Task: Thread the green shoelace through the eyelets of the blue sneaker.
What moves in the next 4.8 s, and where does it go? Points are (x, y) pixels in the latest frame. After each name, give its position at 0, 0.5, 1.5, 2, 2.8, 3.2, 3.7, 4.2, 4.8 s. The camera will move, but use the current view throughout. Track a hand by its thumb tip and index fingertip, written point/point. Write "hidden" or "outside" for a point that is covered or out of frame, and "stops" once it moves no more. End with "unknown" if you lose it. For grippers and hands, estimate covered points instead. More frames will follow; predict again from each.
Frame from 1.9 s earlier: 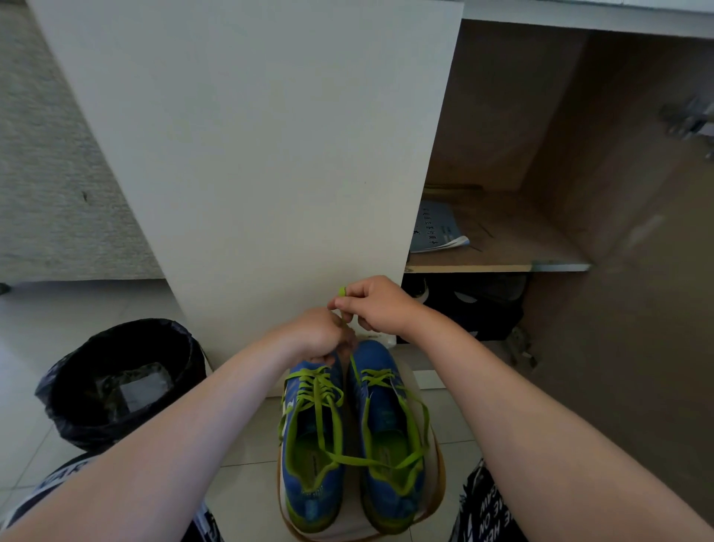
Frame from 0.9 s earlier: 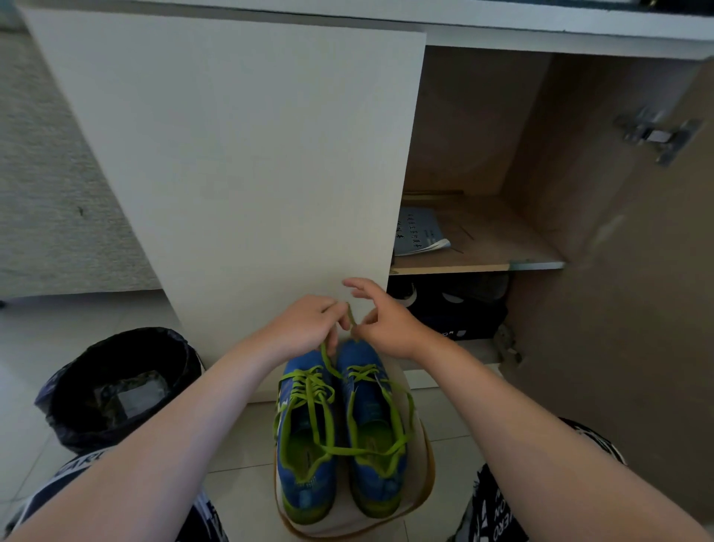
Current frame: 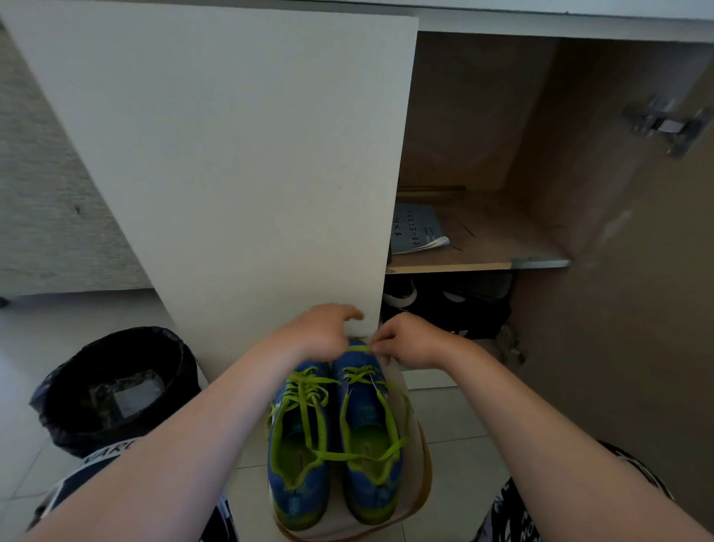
green shoelace: (357, 371) (358, 374) (356, 377) (360, 379) (384, 393) (385, 391) (390, 382) (390, 373) (381, 373)
left hand: (346, 340)/(360, 316) (365, 327)/(357, 345) (368, 344)/(365, 335) (355, 363)/(354, 374) (371, 379)/(357, 392) (377, 384)/(364, 397) (384, 377)/(384, 374) (386, 371)/(374, 388) (373, 346)/(381, 341)
right hand: (370, 345)/(373, 359) (376, 335)/(366, 339) (367, 352)/(369, 360) (383, 383)/(392, 388) (391, 385)/(391, 386) (388, 382)/(392, 391) (414, 352)/(404, 357) (410, 310)/(398, 316) (395, 315)/(385, 324)

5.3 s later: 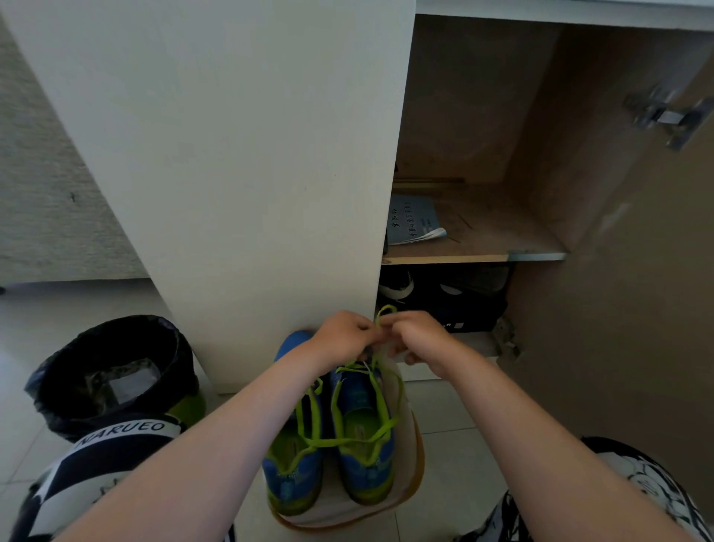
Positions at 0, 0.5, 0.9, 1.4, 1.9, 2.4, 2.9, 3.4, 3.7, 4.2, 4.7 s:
green shoelace: (371, 363) (369, 363) (388, 376) (391, 383) (394, 369) (383, 369) (381, 355) (363, 360) (361, 362) stops
left hand: (385, 331)/(376, 348) (376, 315)/(371, 314) (371, 355)/(376, 360) (373, 363)/(376, 367) (380, 343)/(383, 337) (393, 338)/(398, 348) (347, 300)/(336, 316) (367, 305)/(354, 321) (334, 315)/(331, 330) (343, 323)/(345, 334) (351, 339)/(342, 338)
right hand: (396, 332)/(376, 325) (383, 344)/(386, 353) (424, 369)/(423, 379) (407, 386)/(408, 367) (392, 358)/(404, 360) (394, 309)/(394, 322) (421, 332)/(426, 337) (360, 323)/(354, 326) (386, 315)/(377, 319) (358, 332)/(355, 328) (354, 349)/(357, 349)

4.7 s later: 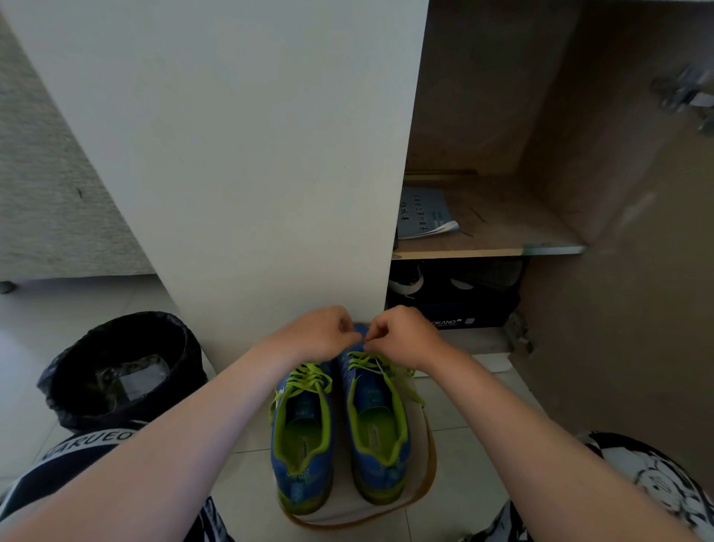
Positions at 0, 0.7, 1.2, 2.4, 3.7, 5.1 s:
green shoelace: (368, 362) (353, 363) (353, 361) (364, 361) (358, 360) (364, 365)
left hand: (361, 337)/(351, 336) (337, 381)/(337, 382) (344, 371)/(340, 382) (352, 344)/(351, 355) (344, 319)/(349, 346) (344, 323)/(369, 289)
right hand: (364, 347)/(367, 347) (363, 370)/(375, 378) (358, 374)/(368, 383) (338, 298)/(345, 311) (343, 290)/(342, 301) (382, 333)/(373, 344)

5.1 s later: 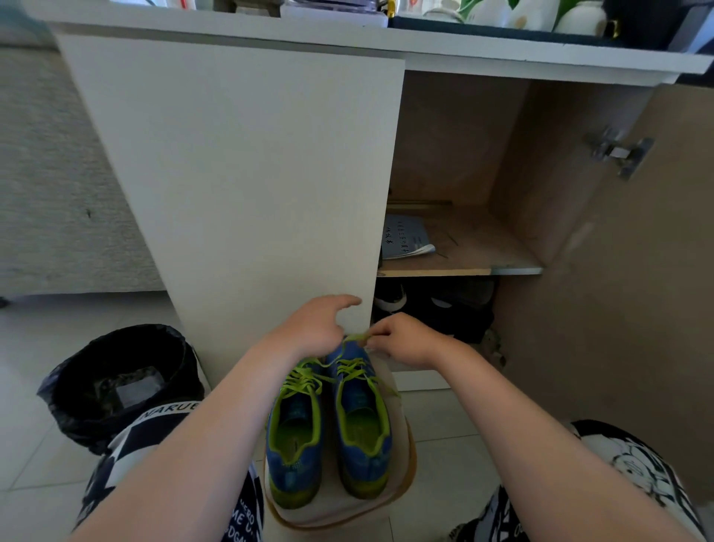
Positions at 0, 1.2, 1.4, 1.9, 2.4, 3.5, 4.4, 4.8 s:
green shoelace: (351, 367) (351, 371) (356, 373) (374, 377) (374, 376) (375, 376) (381, 375) (373, 377)
left hand: (335, 329)/(357, 301) (348, 354)/(347, 360) (349, 363)/(351, 368) (366, 378)/(367, 392) (363, 374)/(361, 389) (357, 394)/(365, 359) (358, 402)/(356, 352) (359, 403)/(360, 352)
right hand: (368, 338)/(360, 348) (367, 377)/(388, 378) (376, 381)/(386, 391) (394, 378)/(388, 386) (388, 378)/(383, 388) (410, 336)/(404, 339) (408, 327)/(411, 335) (396, 379)/(396, 390)

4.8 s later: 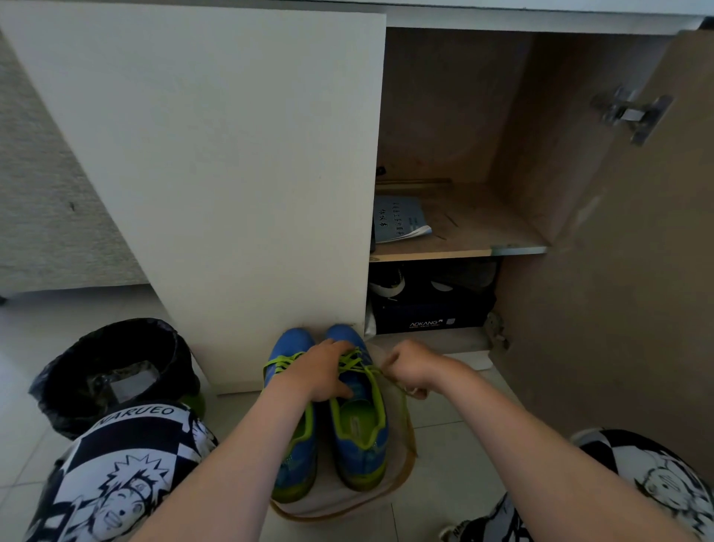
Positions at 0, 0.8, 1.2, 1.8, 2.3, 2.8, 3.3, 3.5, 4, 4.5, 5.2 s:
green shoelace: (368, 367) (368, 353) (359, 356) (350, 356) (350, 357) (347, 359) (349, 361) (343, 363) (345, 362) (349, 361) (336, 362)
left hand: (353, 394)/(354, 341) (353, 350)/(365, 337) (357, 322)/(365, 308) (363, 299)/(346, 292) (296, 324)/(274, 295) (334, 318)/(339, 332) (288, 324)/(293, 336) (315, 330)/(324, 329) (322, 329)/(327, 327) (334, 354)/(328, 350) (312, 384)/(320, 388)
right hand: (392, 368)/(391, 380) (381, 338)/(395, 353) (379, 309)/(365, 312) (373, 313)/(365, 298) (358, 316)/(358, 327) (343, 320)/(352, 335) (385, 315)/(379, 317) (340, 337)/(329, 306) (347, 324)/(341, 329) (354, 347)/(348, 346) (346, 371)/(344, 370)

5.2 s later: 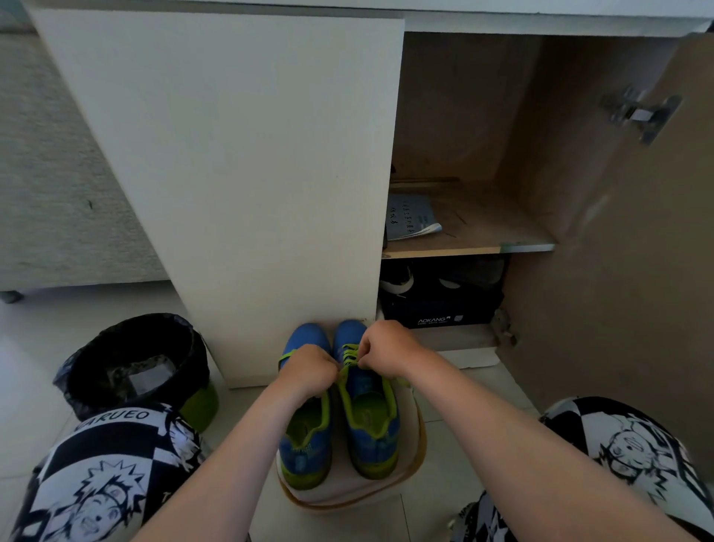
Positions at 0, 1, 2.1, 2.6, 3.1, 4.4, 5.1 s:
left hand: (327, 375)/(335, 380) (327, 375)/(343, 379) (340, 373)/(347, 372) (326, 358)/(328, 365) (321, 314)/(326, 308) (329, 297)/(332, 316) (362, 342)/(368, 339)
right hand: (360, 364)/(358, 363) (366, 364)/(369, 371) (355, 366)/(362, 373) (350, 355)/(347, 358) (339, 336)/(348, 346) (347, 313)/(348, 331) (357, 347)/(374, 360)

